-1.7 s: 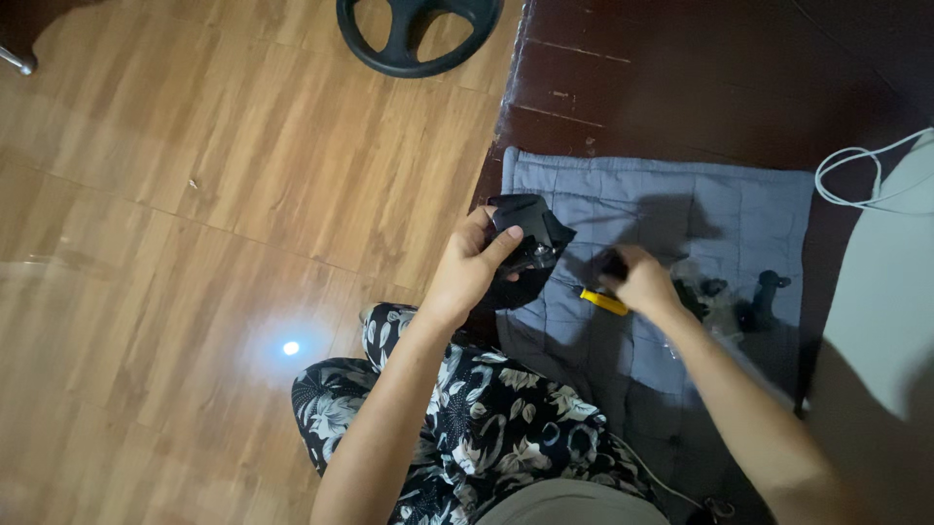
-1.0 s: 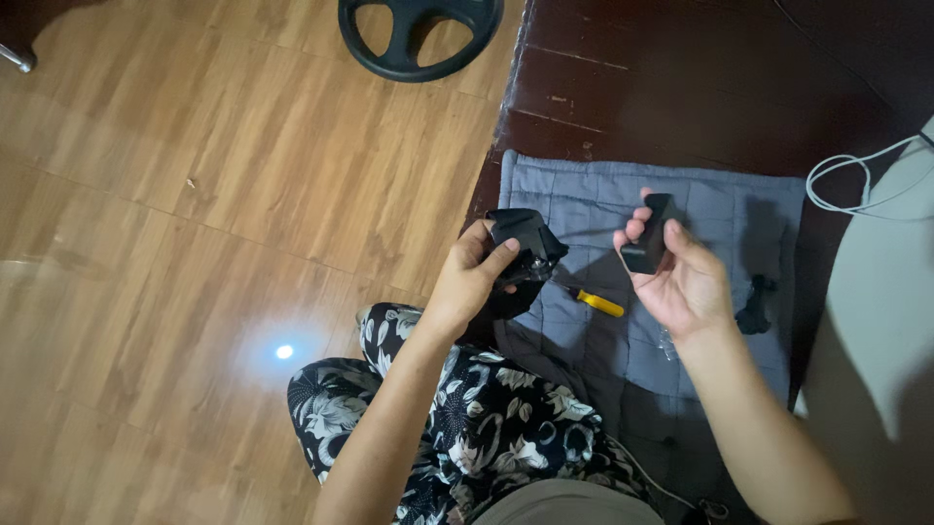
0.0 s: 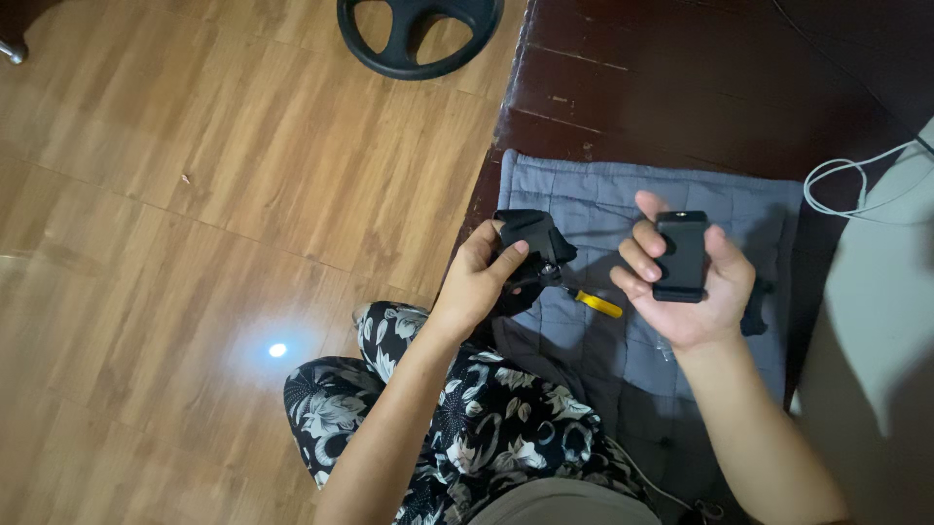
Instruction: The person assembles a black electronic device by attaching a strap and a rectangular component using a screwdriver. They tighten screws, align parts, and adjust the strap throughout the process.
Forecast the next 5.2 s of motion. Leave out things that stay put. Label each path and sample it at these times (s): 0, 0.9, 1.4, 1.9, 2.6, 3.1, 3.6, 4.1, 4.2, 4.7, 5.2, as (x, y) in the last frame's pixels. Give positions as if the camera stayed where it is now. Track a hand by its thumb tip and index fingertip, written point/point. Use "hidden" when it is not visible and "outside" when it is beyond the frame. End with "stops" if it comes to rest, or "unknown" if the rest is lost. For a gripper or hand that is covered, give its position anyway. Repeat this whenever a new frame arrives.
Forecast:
black head strap mount: (534, 257) (533, 252) (540, 246) (548, 250) (544, 251) (544, 253) (534, 247) (533, 242) (532, 241) (531, 303) (545, 310)
black rectangular phone clamp: (680, 257) (646, 275) (634, 256) (627, 234) (600, 250) (583, 249) (569, 262) (562, 276) (562, 275) (554, 257) (541, 258)
left hand: (524, 242)/(526, 240) (528, 245)/(524, 233) (539, 255)/(531, 236) (544, 257)/(540, 243) (553, 262)/(550, 251) (560, 267)/(556, 261) (546, 263)/(546, 253) (542, 264)/(542, 251) (539, 263)/(536, 251) (528, 257)/(532, 237) (555, 281)/(553, 241)
right hand: (724, 235)/(648, 210) (682, 286)/(639, 245) (647, 241)/(617, 223) (632, 293)/(610, 201) (587, 261)/(585, 223) (577, 256)/(574, 207) (576, 282)/(566, 226) (571, 304)/(560, 246) (573, 305)/(561, 247) (569, 279)/(554, 213) (574, 276)/(562, 205)

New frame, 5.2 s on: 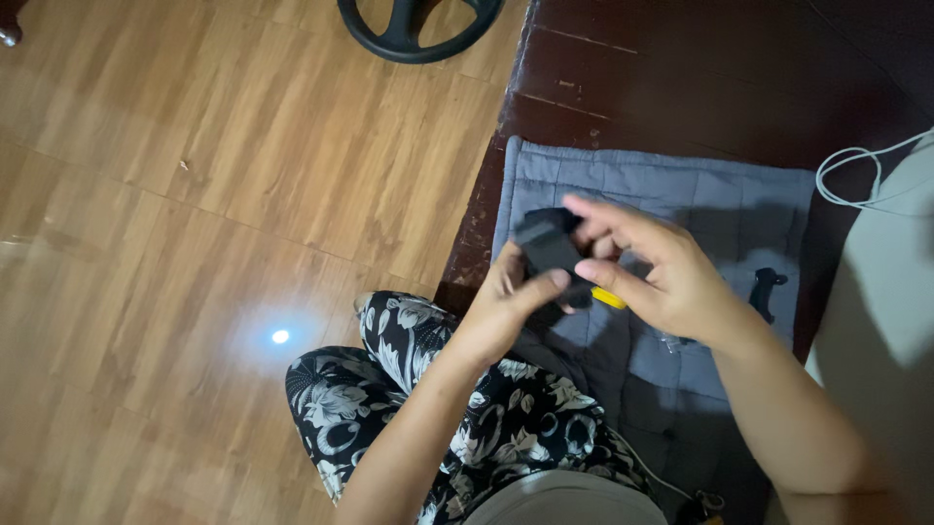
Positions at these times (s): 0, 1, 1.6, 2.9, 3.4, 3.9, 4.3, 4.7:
black head strap mount: (552, 306) (556, 256) (587, 278) (557, 255) (555, 252) (557, 260) (548, 255) (557, 261)
black rectangular phone clamp: (549, 254) (493, 240) (513, 246) (497, 247) (496, 259) (502, 264) (493, 265) (502, 268)
yellow-handled screwdriver: (598, 295) (591, 293) (638, 286) (674, 290) (668, 305) (664, 325) (660, 313) (657, 332)
left hand: (562, 277)/(561, 236) (517, 249)/(546, 230) (525, 256)/(581, 250) (523, 254)/(562, 250) (527, 266)/(557, 259) (533, 272)/(558, 273) (524, 271)/(549, 262) (539, 281)/(559, 277)
right hand: (583, 273)/(572, 200) (612, 310)/(613, 301) (642, 298)/(642, 283) (693, 313)/(703, 286) (682, 332)/(684, 295) (702, 321)/(662, 322) (656, 345)/(670, 312) (675, 342)/(658, 348)

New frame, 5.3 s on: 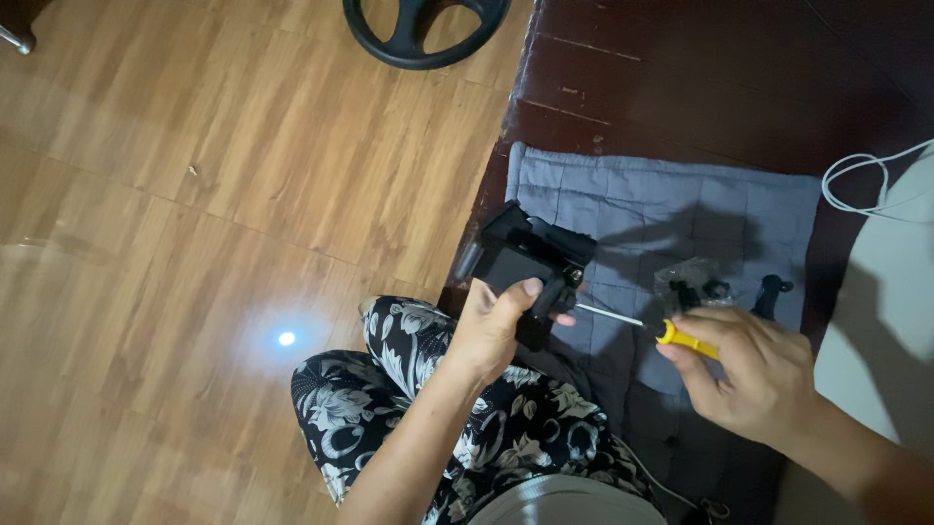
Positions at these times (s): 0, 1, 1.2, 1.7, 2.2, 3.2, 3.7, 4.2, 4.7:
yellow-handled screwdriver: (663, 331) (654, 327) (648, 333) (651, 315) (648, 345) (646, 334) (642, 334) (648, 332) (639, 339)
left hand: (536, 281)/(554, 272) (530, 271)/(548, 260) (534, 272)/(556, 269) (533, 267)/(542, 262) (543, 279)/(554, 278) (537, 273)/(562, 271) (539, 273)/(538, 262) stops
right hand: (659, 344)/(682, 320) (651, 342)/(667, 316) (663, 354)/(655, 332) (650, 335)/(655, 299) (654, 344)/(634, 343) (644, 354)/(623, 339) (641, 344)/(623, 336) (629, 343)/(650, 323) (621, 352)/(630, 352)

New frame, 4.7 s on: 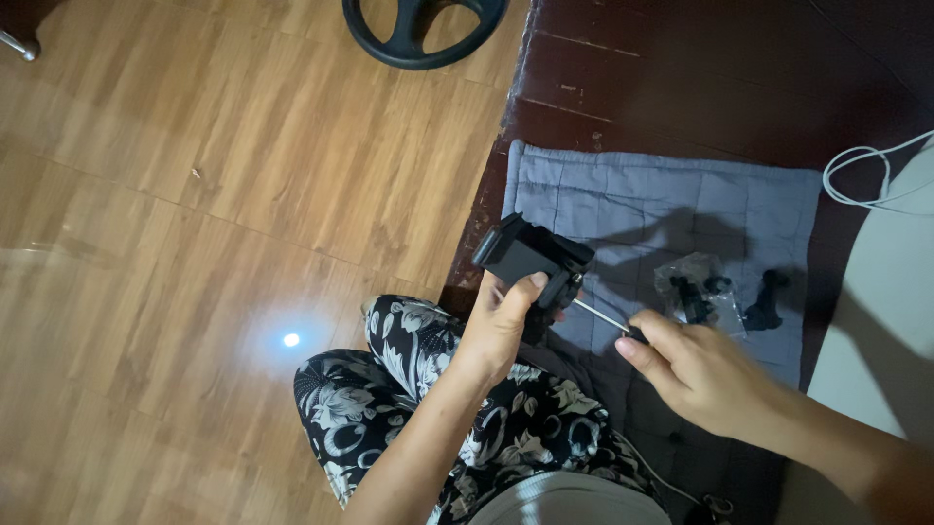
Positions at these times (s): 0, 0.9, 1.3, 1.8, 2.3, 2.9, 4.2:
black head strap mount: (560, 262) (562, 265) (564, 267) (567, 265) (572, 266) (557, 255) (551, 241)
black rectangular phone clamp: (515, 262) (518, 262) (519, 264) (520, 262) (522, 263) (509, 245) (577, 291)
yellow-handled screwdriver: (638, 337) (627, 343) (628, 348) (625, 347) (635, 350) (622, 316) (615, 334)
left hand: (542, 273)/(541, 259) (540, 276)/(536, 261) (542, 280)/(541, 263) (543, 281)/(539, 261) (544, 282)/(555, 268) (512, 267)/(544, 243) (558, 279)/(566, 218)
right hand: (620, 350)/(629, 350) (622, 348)/(636, 378) (626, 350)/(640, 384) (615, 360)/(615, 381) (619, 365)/(623, 373) (613, 323)/(619, 297) (569, 300)/(574, 267)

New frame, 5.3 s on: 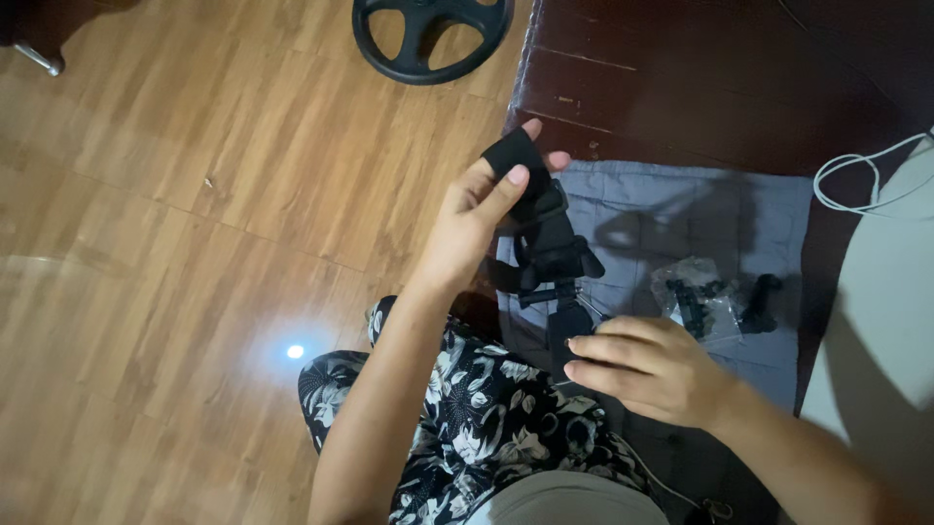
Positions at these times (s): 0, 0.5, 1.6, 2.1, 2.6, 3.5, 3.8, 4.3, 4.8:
black head strap mount: (543, 230) (596, 241) (569, 242) (550, 236) (564, 226) (576, 221) (578, 218) (575, 219) (578, 234)
black rectangular phone clamp: (569, 338) (595, 316) (580, 344) (561, 337) (596, 319) (576, 322) stops
left hand: (518, 172)/(531, 131) (492, 233)/(506, 266) (563, 258)/(572, 249) (531, 249)/(546, 231) (506, 243)/(546, 211) (434, 238)/(482, 198) (429, 235)/(486, 195) (434, 233)/(488, 196) (550, 261)/(476, 199)
right hand: (589, 379)/(572, 365) (614, 342)/(604, 335) (595, 335)/(590, 328) (613, 336)/(624, 317) (665, 239)/(600, 210) (720, 224)/(705, 188) (720, 222)/(706, 186) (713, 220)/(698, 189) (680, 219)/(652, 199)

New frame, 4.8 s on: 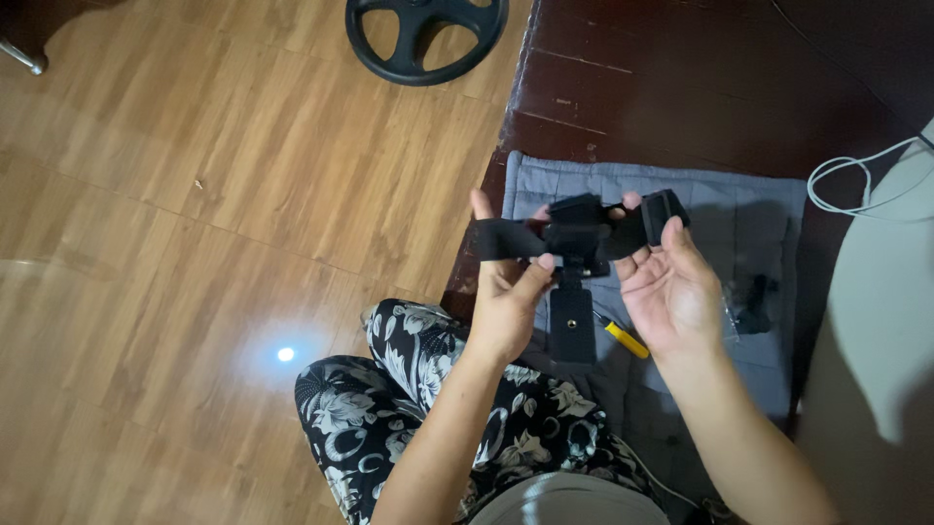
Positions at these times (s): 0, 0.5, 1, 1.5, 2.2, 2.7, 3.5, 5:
black head strap mount: (578, 236) (549, 250) (552, 245) (567, 254) (579, 262) stops
black rectangular phone clamp: (572, 325) (508, 291) (487, 254) (490, 236) (486, 224) (490, 228) (500, 239) (511, 237)
yellow-handled screwdriver: (609, 325) (609, 325) (608, 323) (659, 278) (623, 305) (623, 305) (625, 328) (634, 325)
left hand: (550, 264)/(476, 202) (518, 247)/(518, 248) (508, 265)/(531, 251) (457, 241)/(537, 229) (489, 236)/(556, 243) (503, 243)/(558, 248) (517, 253)/(556, 246) (530, 258)/(561, 251)
right hand: (680, 221)/(652, 202) (601, 294)/(600, 290) (624, 345)/(631, 331) (677, 302)/(681, 302) (658, 327)/(629, 325) (658, 321)/(625, 324) (654, 325)/(627, 353) (640, 351)/(632, 321)

